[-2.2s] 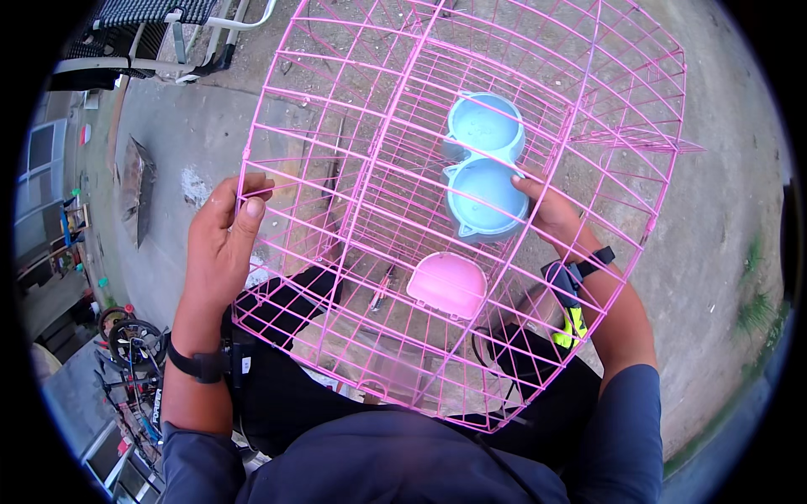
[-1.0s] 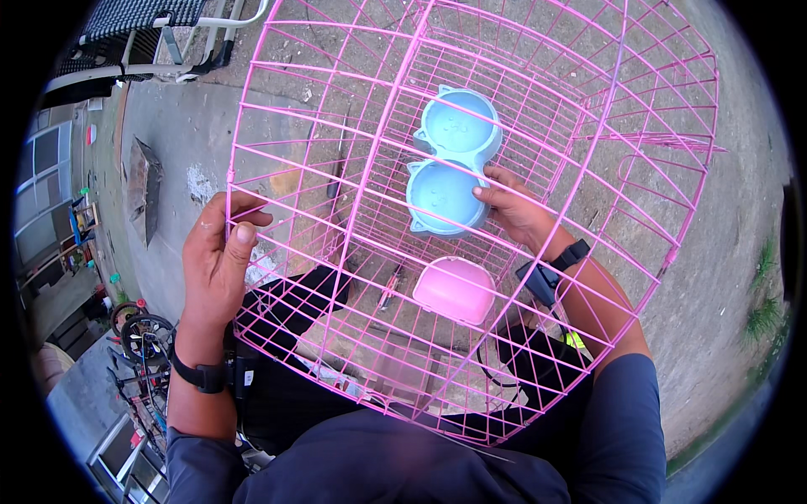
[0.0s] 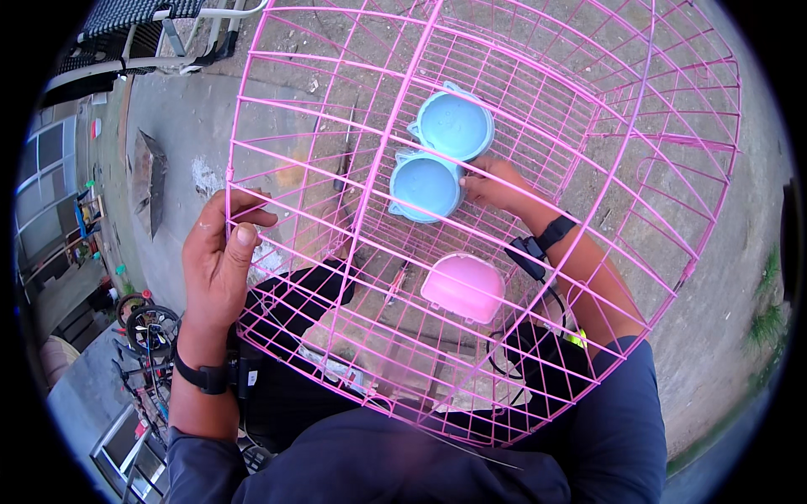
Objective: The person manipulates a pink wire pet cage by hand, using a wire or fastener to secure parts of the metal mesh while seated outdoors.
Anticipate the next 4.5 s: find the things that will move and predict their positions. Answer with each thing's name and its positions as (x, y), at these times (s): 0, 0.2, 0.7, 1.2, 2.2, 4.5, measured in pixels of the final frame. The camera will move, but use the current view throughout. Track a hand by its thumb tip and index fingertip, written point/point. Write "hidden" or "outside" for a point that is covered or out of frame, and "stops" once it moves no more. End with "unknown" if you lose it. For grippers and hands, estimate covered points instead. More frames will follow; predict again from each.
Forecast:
pink wire pet cage: (479, 202) (478, 201) (476, 203) (466, 222) (426, 237) (490, 201)
light blue double pet bowl: (440, 154) (430, 153) (423, 151) (430, 148) (430, 148) (432, 157)
left hand: (251, 226)/(257, 193) (251, 226)/(257, 193) (251, 227)/(255, 193) (226, 207)/(250, 187) (238, 215)/(237, 186) (244, 237)/(256, 188)
right hand: (463, 182)/(465, 176) (454, 188)/(455, 186) (443, 195)/(436, 174) (529, 197)/(521, 180) (571, 346)/(591, 287) (439, 191)/(447, 184)

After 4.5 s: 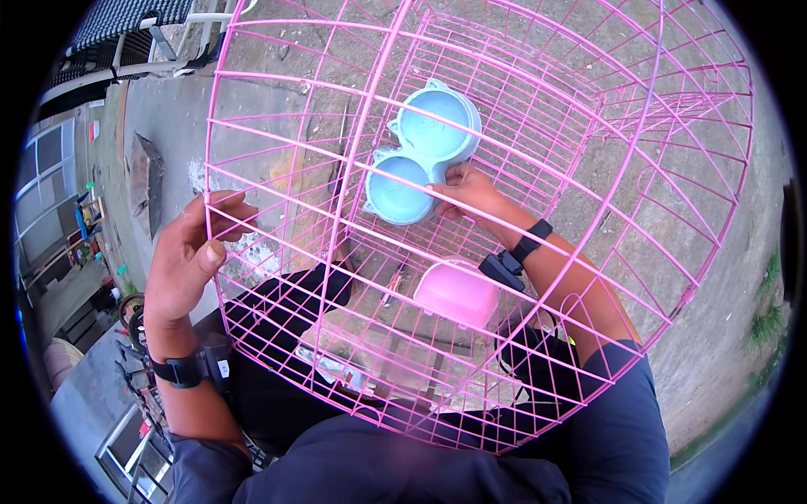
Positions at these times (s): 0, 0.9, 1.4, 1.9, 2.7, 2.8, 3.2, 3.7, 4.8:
pink wire pet cage: (473, 202) (468, 208) (466, 212) (469, 214) (464, 213) (464, 214) stops
light blue double pet bowl: (421, 154) (457, 166) (460, 167) (450, 154) (459, 170) (464, 173) (465, 172) (457, 160) (429, 157)
right hand: (429, 188)/(438, 180) (470, 204)/(483, 178) (475, 205)/(486, 182) (461, 191)/(473, 175) (476, 205)/(487, 190) (486, 206)/(496, 191) (489, 202)/(499, 185) (477, 189)/(487, 175) (441, 188)/(457, 173)

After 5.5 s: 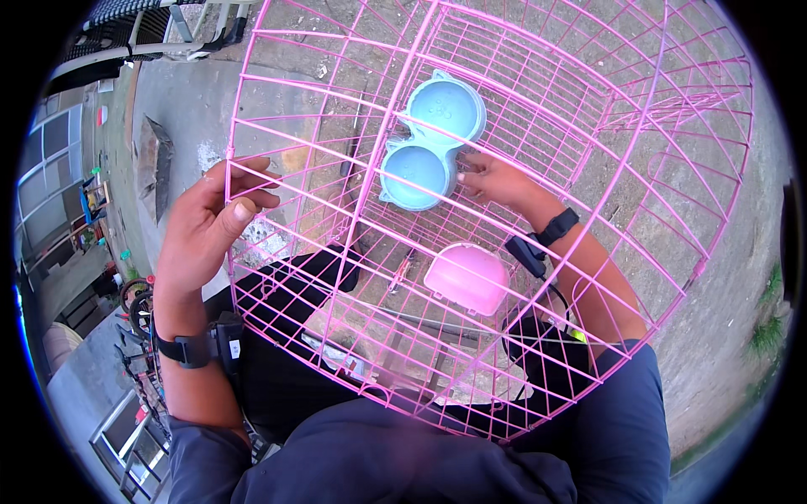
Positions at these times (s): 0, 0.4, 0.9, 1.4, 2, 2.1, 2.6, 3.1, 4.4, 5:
pink wire pet cage: (482, 195) (477, 179) (477, 134) (478, 134) (537, 104) (540, 101) (541, 105) (537, 107) (575, 131) (530, 158)
light blue double pet bowl: (431, 141) (542, 193) stops
left hand: (252, 203)/(263, 163) (226, 188)/(228, 152) (221, 203)/(242, 180) (268, 218)/(283, 202) (358, 307)/(378, 271) (388, 328)/(403, 281) (480, 379)/(485, 310) (451, 333)/(457, 283) (481, 234)/(483, 219) (488, 223)/(490, 219)
right hand: (460, 179)/(463, 162) (585, 176)/(578, 159) (630, 321)/(630, 274) (527, 349)/(574, 300) (680, 282)/(699, 231) (704, 250)/(717, 198) (735, 210)/(749, 165) (639, 315)/(673, 284) (634, 338)/(634, 328) (512, 226)/(513, 219)

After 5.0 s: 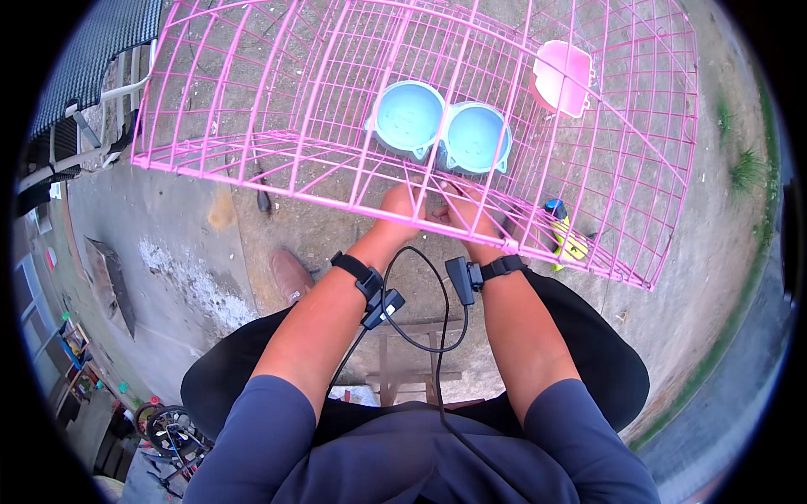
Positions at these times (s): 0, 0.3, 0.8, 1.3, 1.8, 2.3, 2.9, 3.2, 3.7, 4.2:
pink wire pet cage: (429, 113) (429, 129) (428, 138) (428, 140) (430, 134) (429, 135) (427, 138) (431, 136) (427, 143) (428, 147)
left hand: (421, 195)/(423, 191) (425, 196)/(429, 192) (426, 198)/(427, 196) (428, 200)/(425, 207) (423, 200)/(421, 199) (424, 197)/(423, 200) (434, 188)/(442, 196) (435, 187)/(443, 190) (424, 187)/(426, 187) (422, 175)/(426, 189)

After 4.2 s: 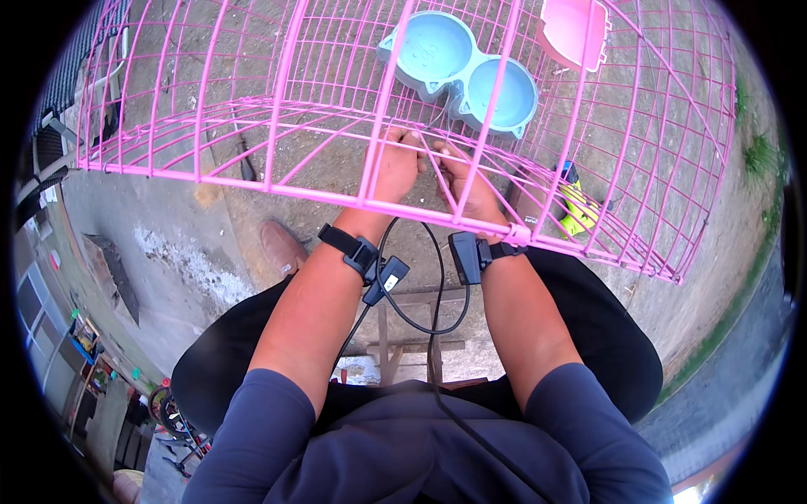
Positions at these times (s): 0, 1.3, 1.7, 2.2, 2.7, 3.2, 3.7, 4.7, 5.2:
thin metal tie wire: (427, 139) (444, 138) (449, 125) (445, 122) (438, 128) (440, 129) (443, 127) (445, 136) (430, 158)
left hand: (417, 132)/(423, 147) (451, 143)/(453, 148) (447, 134)/(454, 132) (445, 142)/(447, 134) (416, 152)/(426, 148) (410, 138)/(415, 129) (421, 135)/(428, 132) (412, 138)/(414, 144) (399, 176)/(399, 184)
right hand: (444, 149)/(433, 146) (455, 161)/(445, 145) (462, 147)/(454, 132) (453, 131)/(443, 132) (457, 122)/(451, 127) (458, 125)/(453, 132) (462, 126)/(455, 135) (466, 142)/(461, 151) (460, 159)/(453, 165)

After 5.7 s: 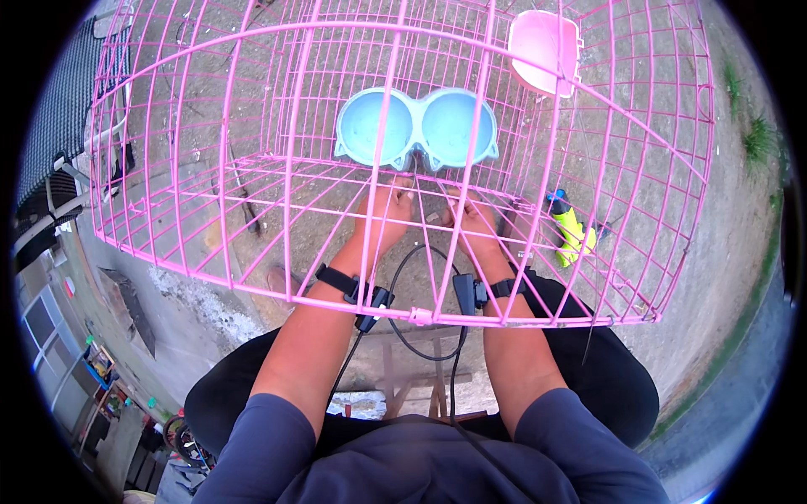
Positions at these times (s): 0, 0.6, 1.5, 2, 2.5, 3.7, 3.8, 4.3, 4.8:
pink wire pet cage: (403, 151) (407, 149) (404, 161) (404, 165) (405, 165) (407, 170) (406, 170) (402, 170) (412, 172)
thin metal tie wire: (426, 183) (427, 183) (419, 189) (417, 197) (412, 196) (419, 191) (418, 192) (421, 194) (437, 198)
left hand: (408, 197)/(409, 187) (406, 194)/(408, 187) (416, 204)/(412, 207) (408, 214)/(405, 215) (398, 213)/(395, 216) (410, 196)/(411, 191) (409, 196)/(410, 192) (415, 195)/(418, 206) (445, 204)/(443, 218)
right hand: (451, 203)/(442, 199) (444, 213)/(438, 194) (419, 207)/(421, 208) (417, 206)/(416, 213) (412, 199)/(416, 213) (430, 192)/(434, 203) (429, 192)/(433, 203) (429, 196)/(429, 197) (427, 208)/(427, 209)

